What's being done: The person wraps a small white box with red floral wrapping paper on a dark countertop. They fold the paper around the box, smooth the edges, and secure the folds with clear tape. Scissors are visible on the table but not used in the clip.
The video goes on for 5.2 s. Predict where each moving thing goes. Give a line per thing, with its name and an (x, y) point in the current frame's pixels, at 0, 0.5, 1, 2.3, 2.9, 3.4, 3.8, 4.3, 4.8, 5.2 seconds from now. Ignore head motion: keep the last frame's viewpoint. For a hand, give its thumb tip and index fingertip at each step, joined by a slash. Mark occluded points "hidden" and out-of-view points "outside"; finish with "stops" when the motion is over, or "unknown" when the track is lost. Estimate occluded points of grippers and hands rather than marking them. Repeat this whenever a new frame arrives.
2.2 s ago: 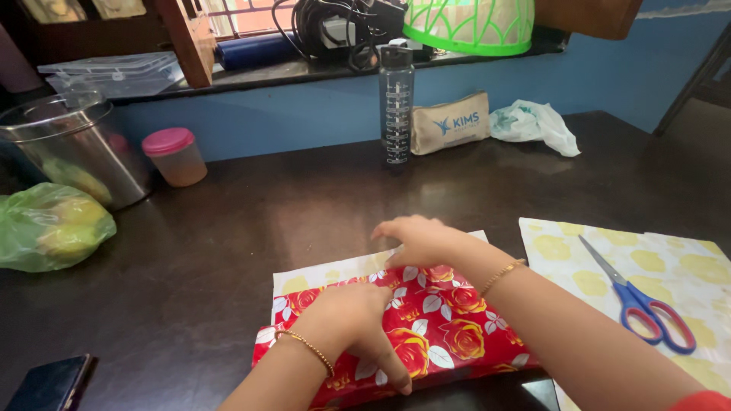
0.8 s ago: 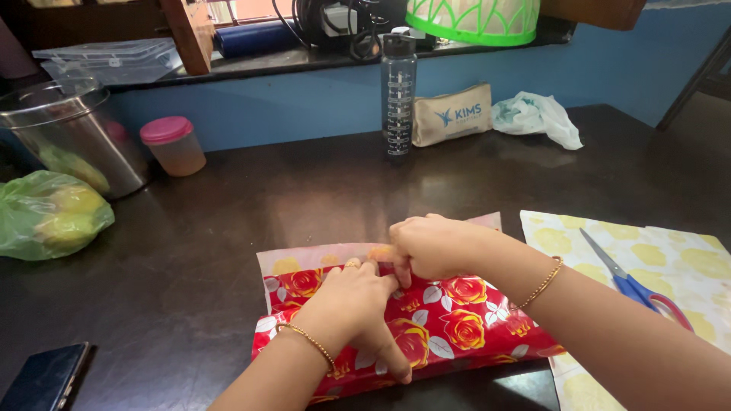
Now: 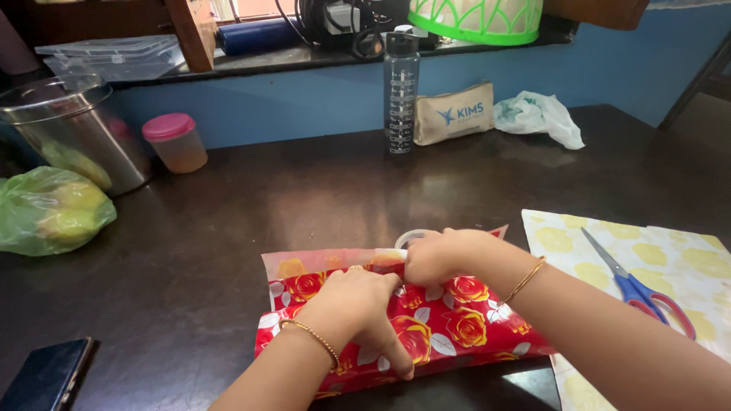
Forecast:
red floral wrapping paper: (404, 313) (404, 316) (403, 314) (400, 314) (401, 325) (402, 328) (399, 331) (404, 333) stops
left hand: (402, 380)/(388, 294) (399, 384)/(387, 295) (405, 389)/(390, 306) (403, 384)/(385, 299) (400, 385)/(382, 298) (406, 393)/(380, 300) (297, 330)/(246, 308) (419, 376)/(400, 265) (411, 384)/(396, 307) (414, 388)/(388, 320)
right hand: (420, 295)/(417, 280) (407, 306)/(418, 292) (411, 302)/(418, 288) (434, 290)/(418, 288) (444, 373)/(423, 301) (448, 376)/(421, 303) (448, 374)/(423, 309) (455, 378)/(425, 312) (446, 377)/(437, 313) (501, 300)/(480, 278)

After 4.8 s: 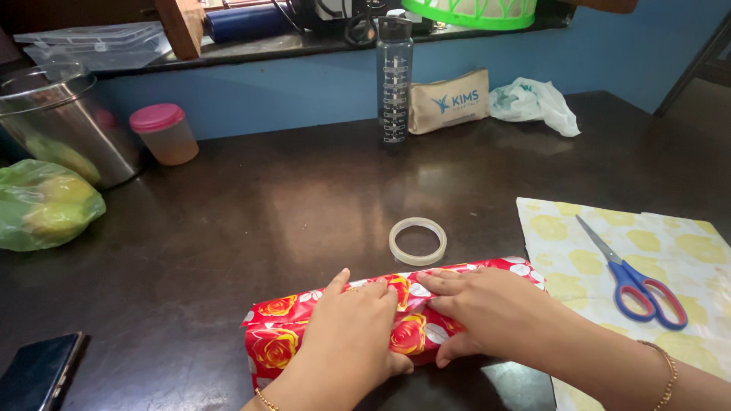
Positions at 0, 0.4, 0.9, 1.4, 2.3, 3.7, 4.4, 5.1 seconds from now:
blue and red scissors: (625, 273) (625, 273) (625, 273) (625, 273) (625, 273) (625, 273) (622, 248) (431, 312)
left hand: (407, 374)/(392, 298) (411, 378)/(385, 310) (410, 381)/(383, 330) (382, 378)/(371, 308) (404, 370)/(374, 305) (407, 302)/(405, 302) (438, 363)/(400, 333) (401, 361)/(397, 313)
right hand: (442, 366)/(434, 302) (497, 288)/(477, 267) (566, 257)/(548, 246) (401, 341)/(398, 271) (398, 357)/(397, 276) (415, 357)/(405, 325) (597, 242)/(600, 232) (397, 283)/(405, 271)

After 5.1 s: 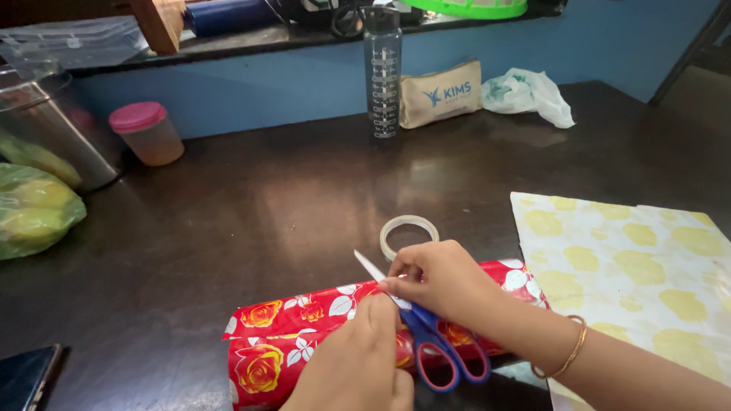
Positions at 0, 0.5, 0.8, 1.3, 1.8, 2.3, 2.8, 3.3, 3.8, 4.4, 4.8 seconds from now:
roll of clear tape: (409, 237) (409, 237) (417, 219) (423, 233) (401, 238) (426, 240) (414, 235) (404, 259) (403, 250) stops
left hand: (390, 369)/(385, 319) (370, 229)/(361, 212) (380, 219)/(359, 198) (430, 246)/(415, 218) (406, 196)/(407, 222) (412, 252)/(442, 227) (405, 229)/(425, 232) (413, 225)/(422, 246) (418, 235)/(420, 256) (415, 242)/(415, 250) (412, 237)/(415, 250)
right hand: (386, 287)/(394, 274) (422, 241)/(418, 215) (438, 215)/(433, 199) (416, 234)/(407, 224) (432, 209)/(427, 225) (451, 196)/(433, 210) (446, 196)/(428, 212) (430, 217)/(424, 225) (437, 239)/(433, 227) (425, 242)/(428, 229) (426, 234)/(427, 226)

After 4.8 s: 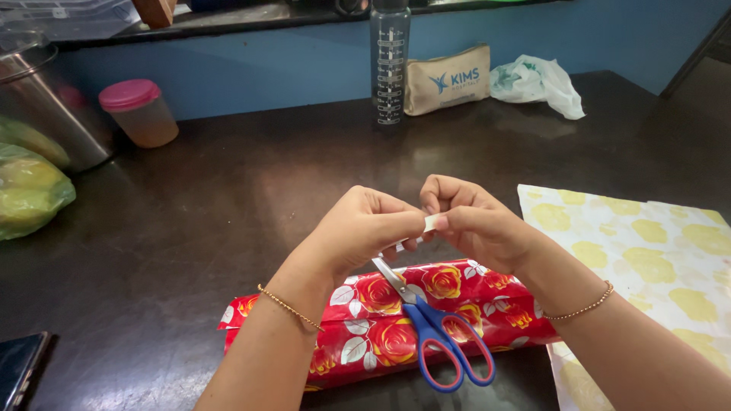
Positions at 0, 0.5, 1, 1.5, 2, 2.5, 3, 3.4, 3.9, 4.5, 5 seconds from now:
roll of clear tape: (415, 235) (412, 232) (425, 211) (432, 207) (400, 187) (390, 212) (409, 226) stops
left hand: (422, 225)/(424, 239) (413, 206)/(424, 224) (412, 178)/(432, 186) (428, 222)/(443, 184) (420, 201)/(421, 174) (358, 199)/(353, 187) (405, 182)/(402, 209) (422, 192)/(418, 217) (430, 200)/(428, 225) (424, 196)/(423, 224) (425, 196)/(425, 223)
right hand: (437, 223)/(438, 214) (437, 200)/(432, 199) (445, 174)/(422, 188) (445, 173)/(419, 186) (442, 171)/(428, 181) (418, 216)/(400, 219) (444, 208)/(428, 220) (445, 220)/(437, 233) (451, 229)/(424, 237) (449, 233)/(417, 232) (442, 226)/(415, 230)

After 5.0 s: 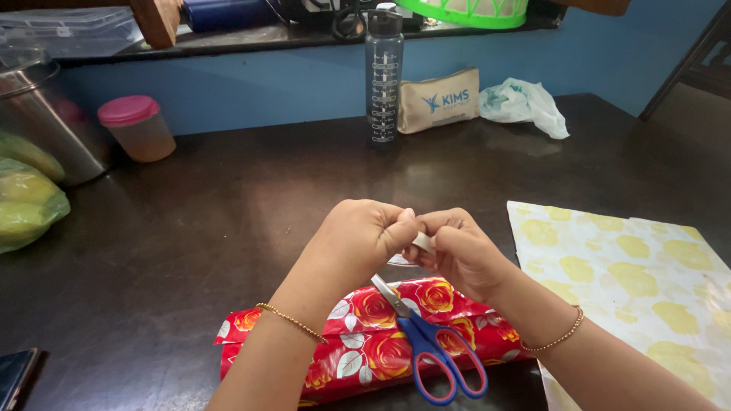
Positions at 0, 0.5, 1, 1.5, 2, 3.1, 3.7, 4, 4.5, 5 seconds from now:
roll of clear tape: (405, 244) (404, 243) (403, 243) (403, 245) (398, 245) (390, 249) (376, 258) (345, 240) (373, 234) (380, 242)
left hand: (415, 215)/(416, 241) (413, 212)/(414, 242) (413, 215)/(413, 246) (412, 216)/(411, 243) (408, 214)/(408, 240) (393, 211)/(391, 238) (375, 207)/(365, 239) (333, 188)/(331, 218) (363, 193)/(354, 227) (376, 206)/(361, 239)
right hand: (433, 243)/(406, 247) (434, 246)/(408, 248) (433, 253)/(402, 248) (433, 245)/(404, 249) (431, 240)/(404, 250) (426, 242)/(404, 224) (415, 233)/(411, 225) (423, 224)/(425, 221) (421, 217)/(426, 198) (412, 222)/(386, 239)

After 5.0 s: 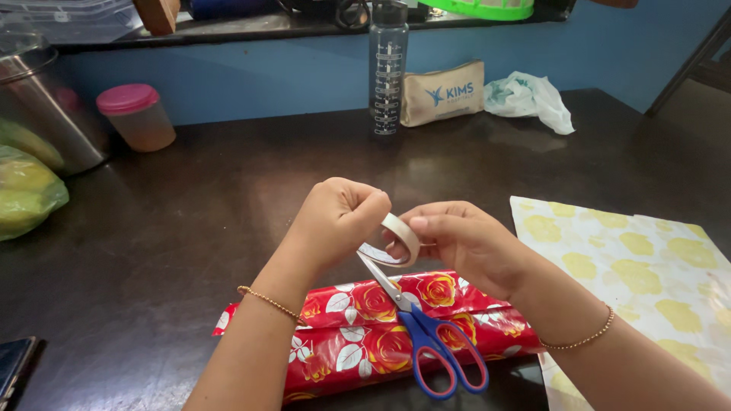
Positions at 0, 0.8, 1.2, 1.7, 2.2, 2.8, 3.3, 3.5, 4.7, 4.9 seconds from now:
roll of clear tape: (385, 237) (339, 216) (366, 235) (385, 242) (388, 244) (388, 246) (388, 244) (389, 242) (408, 242) (408, 240)
left hand: (381, 201)/(366, 234) (324, 168)/(315, 201) (359, 192)/(338, 220) (384, 207)/(374, 238) (398, 211)/(401, 240) (399, 213)/(400, 241) (394, 211)/(399, 244) (392, 211)/(391, 244) (388, 245)/(414, 256) (386, 240)/(407, 254)
right hand: (418, 218)/(391, 234) (428, 213)/(431, 183) (424, 241)/(418, 231) (426, 224)/(399, 235) (420, 243)/(409, 254) (418, 244)/(405, 253) (421, 247)/(405, 255) (417, 248)/(408, 261) (452, 238)/(427, 255) (448, 242)/(420, 257)

